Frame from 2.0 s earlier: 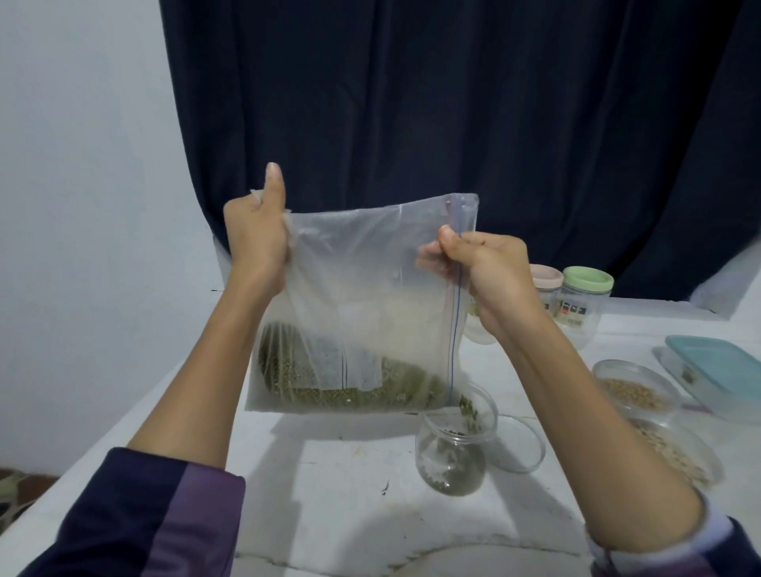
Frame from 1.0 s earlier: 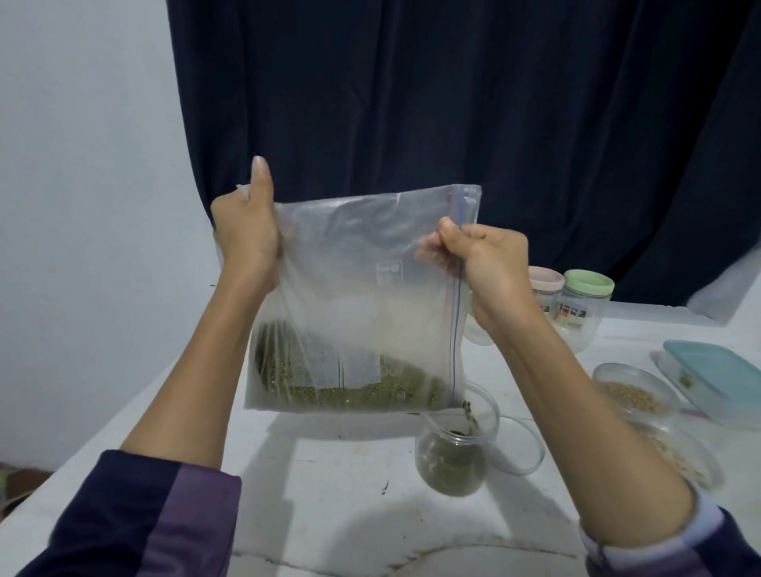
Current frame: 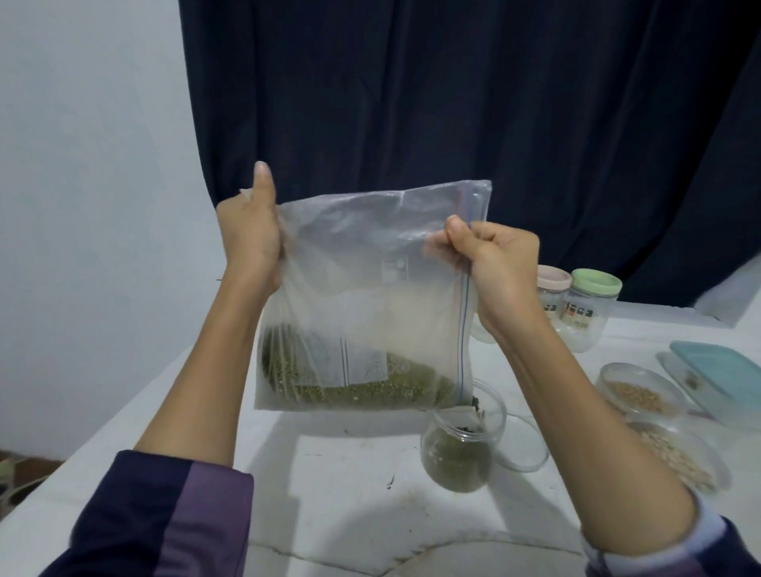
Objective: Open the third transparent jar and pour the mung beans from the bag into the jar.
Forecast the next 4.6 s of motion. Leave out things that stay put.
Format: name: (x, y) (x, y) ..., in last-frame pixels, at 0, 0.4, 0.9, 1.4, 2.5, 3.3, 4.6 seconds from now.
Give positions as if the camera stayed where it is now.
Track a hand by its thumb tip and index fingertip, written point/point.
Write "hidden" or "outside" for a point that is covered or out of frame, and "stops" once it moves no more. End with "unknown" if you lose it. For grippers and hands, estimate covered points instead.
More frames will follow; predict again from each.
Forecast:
left hand: (263, 161)/(253, 211) (264, 169)/(252, 219) (259, 171)/(246, 219) (257, 171)/(246, 220) (255, 167)/(247, 218) (243, 168)/(241, 216) (236, 172)/(239, 220)
right hand: (447, 222)/(434, 236) (443, 226)/(432, 240) (439, 221)/(428, 238) (441, 223)/(431, 237) (437, 223)/(424, 239) (424, 223)/(412, 240) (426, 225)/(414, 241)

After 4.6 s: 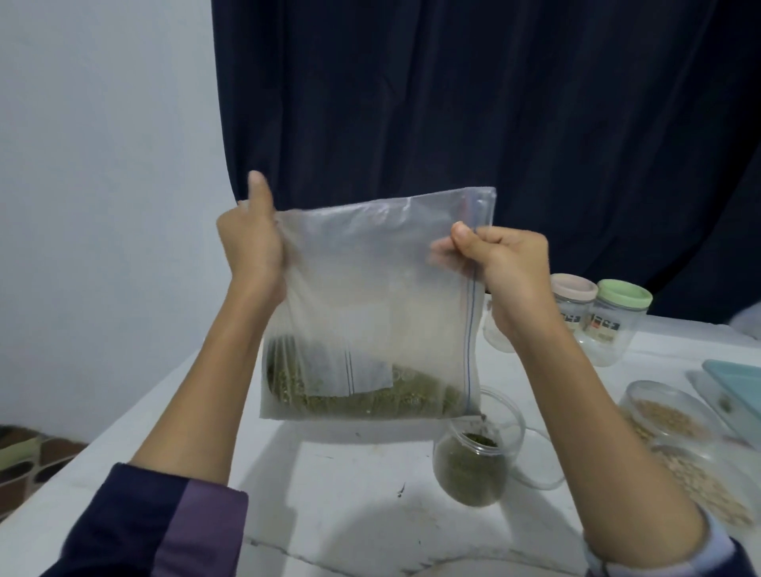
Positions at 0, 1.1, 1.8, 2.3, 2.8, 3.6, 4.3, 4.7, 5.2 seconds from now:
left hand: (260, 170)/(261, 219) (267, 179)/(263, 224) (267, 179)/(260, 226) (273, 183)/(271, 230) (268, 182)/(266, 231) (271, 185)/(264, 232) (256, 174)/(253, 223) (260, 175)/(255, 225) (266, 176)/(259, 226)
right hand: (450, 229)/(437, 245) (440, 237)/(430, 253) (446, 237)/(436, 253) (443, 242)/(433, 257) (442, 238)/(433, 253) (438, 239)/(433, 255) (449, 236)/(441, 251) (451, 237)/(444, 251) (459, 240)/(449, 252)

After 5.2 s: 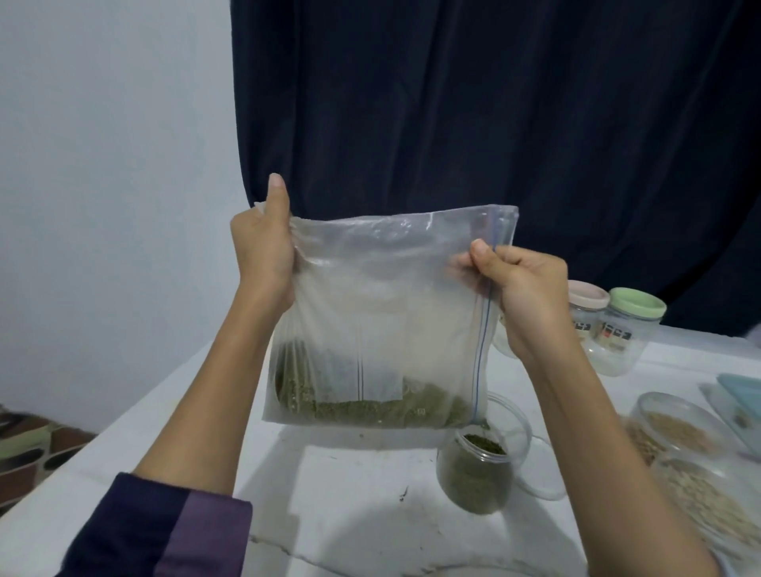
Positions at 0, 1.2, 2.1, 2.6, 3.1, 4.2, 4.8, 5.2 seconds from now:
clear zip bag of mung beans: (386, 321) (389, 321) (385, 323) (387, 323) (393, 322) (381, 319) (390, 314) (400, 314)
left hand: (278, 175)/(270, 225) (280, 173)/(272, 225) (275, 178)/(269, 228) (271, 179)/(264, 230) (278, 178)/(270, 229) (267, 161)/(258, 217) (280, 166)/(272, 218) (290, 163)/(280, 216)
right hand: (470, 244)/(459, 256) (473, 244)/(461, 254) (462, 239)/(453, 249) (465, 239)/(457, 249) (475, 238)/(466, 246) (467, 234)/(459, 245) (478, 232)/(467, 243) (493, 231)/(482, 242)

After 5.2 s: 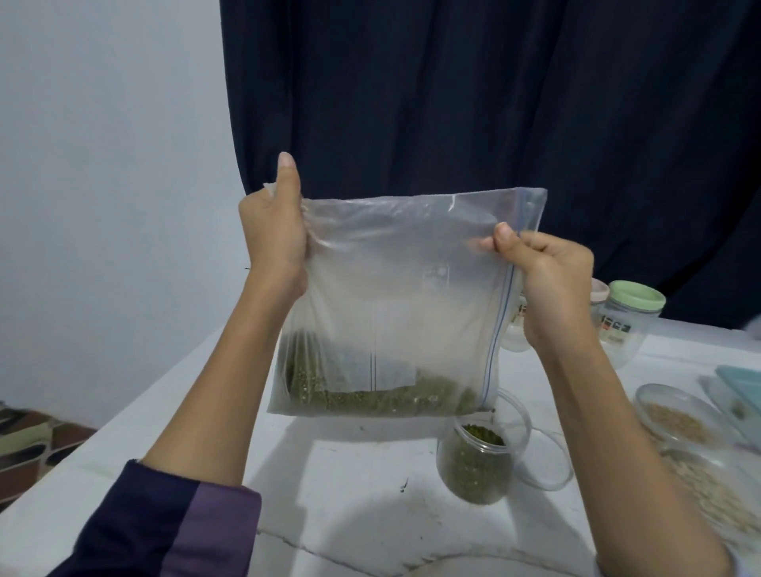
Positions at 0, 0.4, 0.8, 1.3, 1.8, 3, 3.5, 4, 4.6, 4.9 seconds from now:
clear zip bag of mung beans: (400, 306) (390, 309) (384, 312) (387, 312) (391, 314) (385, 322) (385, 311) (378, 314) stops
left hand: (289, 154)/(278, 208) (276, 148)/(267, 205) (267, 153)/(259, 210) (268, 159)/(262, 213) (275, 159)/(270, 212) (267, 165)/(261, 220) (262, 154)/(255, 211) (260, 152)/(250, 209) (247, 140)/(237, 202) (235, 145)/(229, 204)
right hand: (493, 222)/(482, 233) (485, 226)/(473, 236) (472, 228)/(462, 236) (472, 227)/(463, 236) (477, 230)/(469, 241) (464, 234)/(456, 248) (473, 224)/(462, 239) (468, 226)/(457, 246) (471, 237)/(459, 255) (471, 229)/(460, 243)

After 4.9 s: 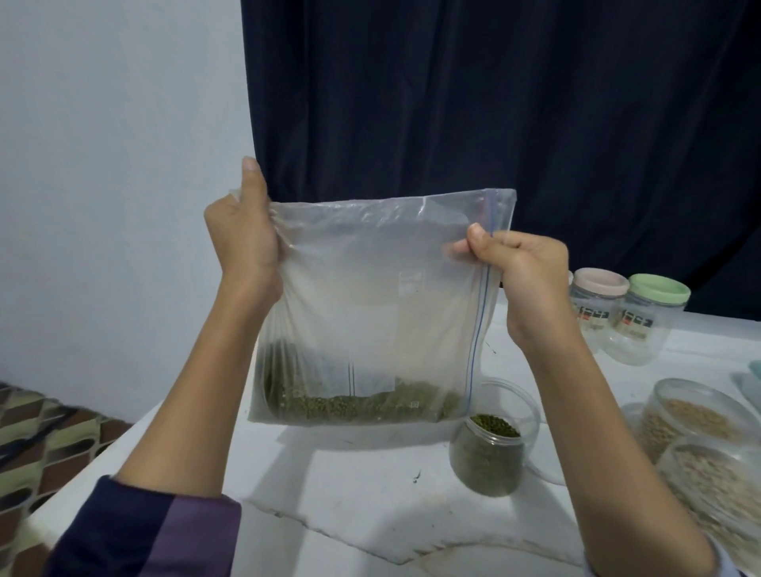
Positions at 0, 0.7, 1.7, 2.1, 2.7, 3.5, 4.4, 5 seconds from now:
clear zip bag of mung beans: (376, 310) (397, 306) (395, 305) (398, 303) (401, 307) (401, 307) (403, 312) (409, 311)
left hand: (248, 158)/(243, 212) (270, 158)/(264, 214) (276, 155)/(271, 210) (279, 153)/(277, 209) (287, 156)/(283, 211) (288, 158)/(286, 214) (286, 152)/(278, 211) (294, 150)/(289, 209)
right hand: (467, 227)/(456, 240) (484, 219)/(473, 234) (486, 224)/(475, 237) (490, 221)/(479, 236) (492, 226)/(482, 238) (494, 221)/(484, 233) (499, 227)/(490, 240) (505, 228)/(495, 240)

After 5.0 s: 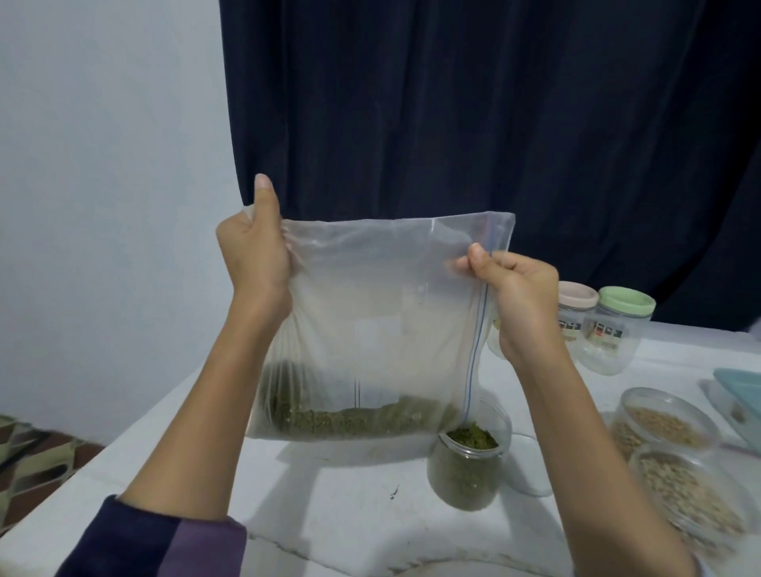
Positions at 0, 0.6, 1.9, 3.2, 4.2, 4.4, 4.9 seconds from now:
left hand: (262, 174)/(256, 231) (274, 179)/(266, 234) (247, 173)/(240, 229) (276, 175)/(272, 228) (280, 180)/(265, 234) stops
right hand: (467, 246)/(456, 258) (466, 248)/(457, 259) (458, 250)/(444, 265) (471, 249)/(457, 263) (470, 257)/(455, 273) (470, 258)/(455, 275) (478, 259)/(461, 273)

